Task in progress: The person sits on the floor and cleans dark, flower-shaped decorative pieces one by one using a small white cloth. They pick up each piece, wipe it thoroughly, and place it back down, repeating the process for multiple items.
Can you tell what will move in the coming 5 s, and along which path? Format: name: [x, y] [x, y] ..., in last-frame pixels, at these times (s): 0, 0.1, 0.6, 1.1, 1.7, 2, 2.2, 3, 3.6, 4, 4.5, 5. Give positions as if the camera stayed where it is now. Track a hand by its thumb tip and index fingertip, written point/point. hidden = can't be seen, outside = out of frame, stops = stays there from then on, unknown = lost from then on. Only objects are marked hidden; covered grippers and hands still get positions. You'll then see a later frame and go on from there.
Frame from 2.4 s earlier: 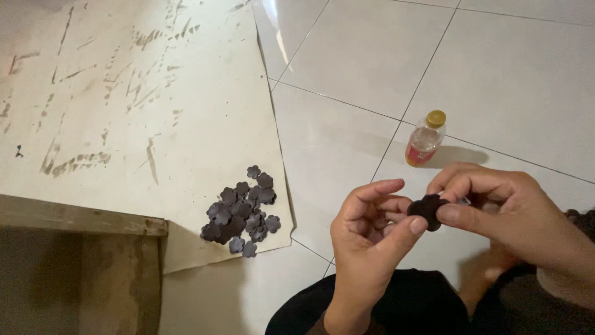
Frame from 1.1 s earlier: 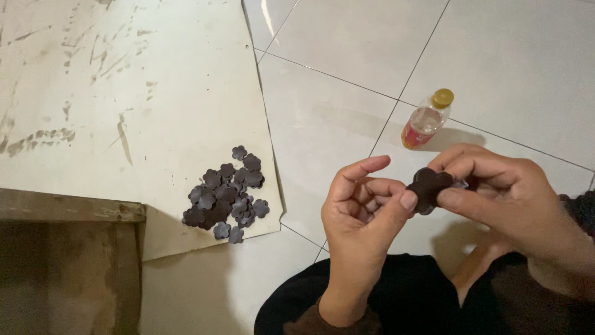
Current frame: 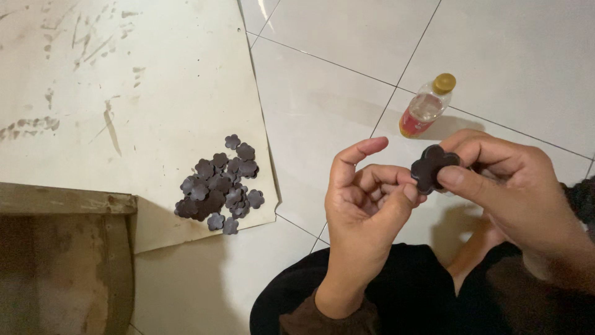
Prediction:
dark flower-shaped piece: [433, 168] [433, 168] [432, 165] [431, 166] [430, 167] [427, 171] [424, 170] [411, 160] [420, 153] [428, 163] [421, 150] [427, 147]
small white cloth: hidden hidden hidden hidden hidden [456, 167] [452, 167] [430, 167] [429, 167] [433, 148] [418, 168] [422, 161]
left hand: [409, 186]/[383, 142] [408, 184]/[382, 145] [409, 185]/[379, 141] [418, 188]/[381, 137] [412, 187]/[383, 139] [408, 182]/[376, 137] [415, 188]/[395, 150] [409, 177]/[409, 144] [414, 181]/[416, 147] [419, 180]/[421, 144] [405, 182]/[415, 146] [407, 185]/[416, 137]
right hand: [449, 177]/[445, 181] [448, 177]/[447, 184] [448, 173]/[439, 177] [445, 174]/[438, 180] [440, 177]/[434, 176] [441, 182]/[439, 164] [437, 177]/[430, 170] [426, 181]/[436, 166] [426, 171]/[438, 167] [434, 155]/[445, 154] [417, 169]/[432, 169] [421, 171]/[435, 169]

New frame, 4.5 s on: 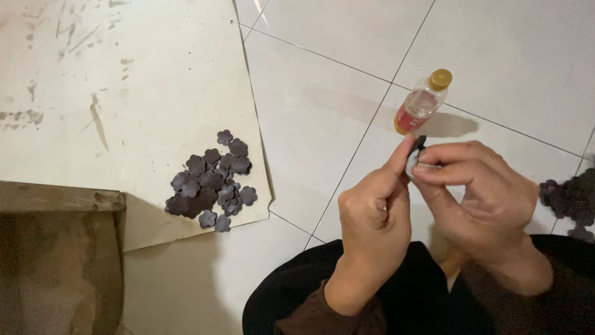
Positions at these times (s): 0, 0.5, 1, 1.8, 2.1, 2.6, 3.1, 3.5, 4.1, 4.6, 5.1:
dark flower-shaped piece: [417, 147] [423, 144] [428, 164] [395, 148] [402, 149] [404, 147] [418, 152] [417, 130] [421, 126] [418, 131] [427, 123]
small white cloth: [414, 165] [418, 158] [429, 143] [447, 61] [437, 79] [438, 83] [425, 148] [417, 143] [424, 131] [408, 151] [428, 128]
left hand: [401, 179]/[411, 142] [403, 182]/[413, 134] [418, 178]/[418, 141] [389, 164]/[387, 134] [394, 160]/[395, 129] [394, 156]/[398, 125] [417, 163]/[420, 131] [422, 178]/[408, 124] [430, 182]/[411, 123] [414, 184]/[403, 118] [429, 187]/[416, 125]
right hand: [413, 166]/[428, 166] [417, 168]/[431, 166] [433, 145]/[445, 142] [452, 72]/[450, 61] [431, 90]/[438, 78] [438, 83]/[440, 75] [427, 150]/[434, 135] [417, 147]/[426, 139] [422, 136]/[431, 132] [413, 148]/[421, 144] [425, 137]/[434, 136]

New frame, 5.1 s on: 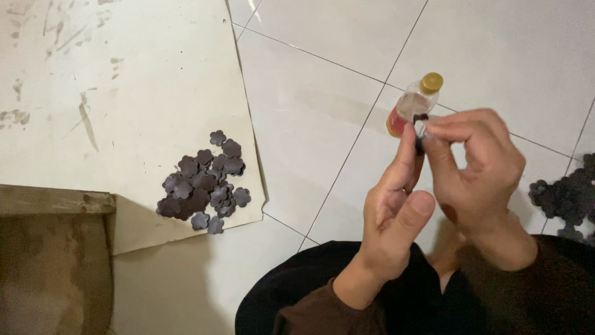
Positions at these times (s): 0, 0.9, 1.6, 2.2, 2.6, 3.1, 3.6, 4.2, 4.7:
dark flower-shaped piece: [419, 124] [412, 131] [412, 140] [402, 138] [415, 148] [395, 144] [398, 147] [403, 157] [425, 158]
small white cloth: [420, 128] [399, 147] [457, 137] [402, 159] [410, 142] [412, 158] [389, 161] [422, 150] [462, 121]
left hand: [422, 188]/[409, 125] [401, 184]/[394, 123] [360, 154]/[399, 128] [396, 173]/[391, 135] [385, 170]/[407, 135] [373, 157]/[386, 130] [388, 162]/[387, 135] [408, 170]/[402, 138] [414, 174]/[413, 144]
right hand: [418, 138]/[426, 136] [399, 155]/[407, 149] [466, 139]/[464, 132] [401, 163]/[400, 151] [423, 149]/[424, 137] [424, 162]/[420, 157] [398, 168]/[400, 160] [415, 161]/[414, 135] [466, 110]/[442, 116]

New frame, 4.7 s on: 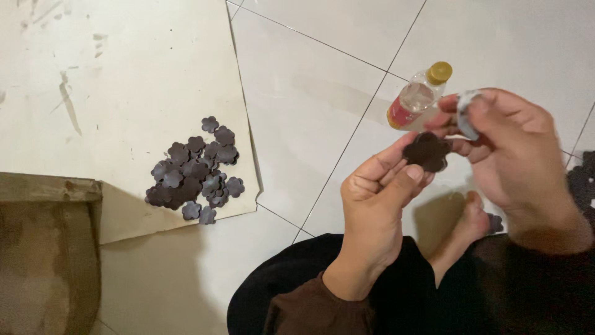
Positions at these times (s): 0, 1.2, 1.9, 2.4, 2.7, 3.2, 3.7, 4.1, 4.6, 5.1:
dark flower-shaped piece: [427, 152] [411, 152] [380, 134] [363, 127] [364, 125] [349, 127] [351, 154] [360, 160] [351, 159] [365, 162]
small white cloth: [467, 114] [422, 129] [417, 124] [386, 156] [390, 150] [391, 139] [396, 136] [393, 136] [370, 133] [397, 143]
left hand: [415, 167]/[414, 136] [408, 166]/[405, 138] [378, 153]/[369, 122] [361, 146]/[349, 117] [363, 140]/[349, 111] [332, 133]/[335, 115] [387, 146]/[375, 124] [388, 149]/[380, 152] [380, 141]/[369, 140] [390, 153]/[389, 139]
right hand: [472, 102]/[446, 108] [423, 136]/[406, 134] [410, 126]/[400, 112] [395, 152]/[382, 145] [391, 151]/[385, 146] [398, 131]/[391, 121] [410, 140]/[394, 121] [399, 135]/[401, 119] [392, 142]/[381, 124] [404, 151]/[397, 136]

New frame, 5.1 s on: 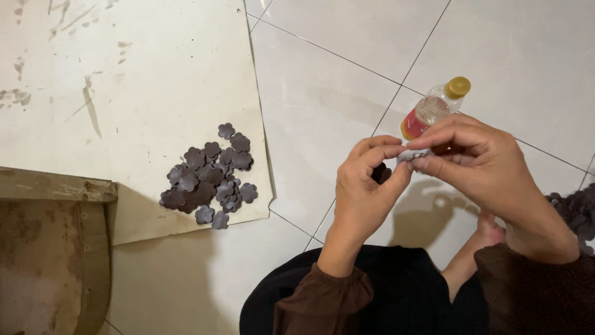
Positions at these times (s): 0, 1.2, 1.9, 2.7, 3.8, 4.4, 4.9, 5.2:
dark flower-shaped piece: [380, 173] [383, 171] [375, 170] [374, 166] [429, 169] [442, 179] [435, 179] [442, 187]
small white cloth: [413, 155] [414, 152] [403, 145] [393, 140] [430, 168] [426, 177] [423, 171] [435, 163]
left hand: [406, 165]/[405, 151] [410, 161]/[408, 158] [405, 153]/[400, 161] [369, 146]/[368, 123] [423, 193]/[412, 134] [414, 243]/[411, 146] [409, 247]/[407, 155] [415, 246]/[414, 158]
right hand: [419, 163]/[412, 149] [431, 156]/[414, 133] [411, 146]/[418, 139] [396, 148]/[391, 133] [422, 177]/[431, 166] [425, 184]/[428, 181] [426, 183]/[427, 178] [432, 173]/[435, 170]

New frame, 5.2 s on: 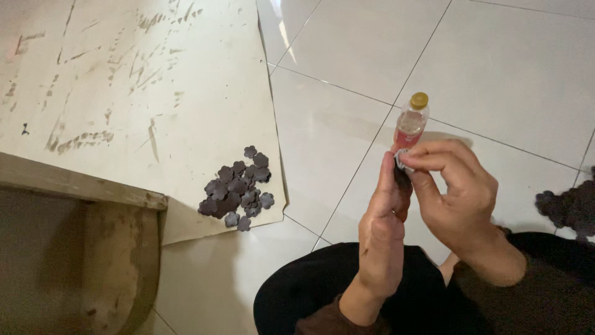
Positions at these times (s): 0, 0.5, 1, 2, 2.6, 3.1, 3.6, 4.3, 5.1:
dark flower-shaped piece: [400, 173] [395, 161] [394, 164] [392, 161] [397, 163] [393, 175] [402, 170] [387, 168] hidden
small white cloth: [403, 159] [390, 172] [395, 167] [390, 176] [401, 160] [406, 159] [411, 159] [403, 169] [416, 159]
left hand: [371, 213]/[386, 156] [367, 208]/[379, 156] [370, 208]/[382, 152] [363, 203]/[382, 152] [371, 201]/[390, 150] [343, 193]/[375, 152] [342, 184]/[393, 152] [331, 190]/[377, 148] [396, 192]/[390, 151]
right hand: [402, 168]/[403, 165] [395, 178]/[400, 175] [398, 176]/[399, 171] [395, 173]/[396, 170] [402, 168]/[405, 164] [383, 205]/[380, 197] [419, 167]/[419, 157] [416, 178]/[413, 166] [424, 166]/[422, 145]

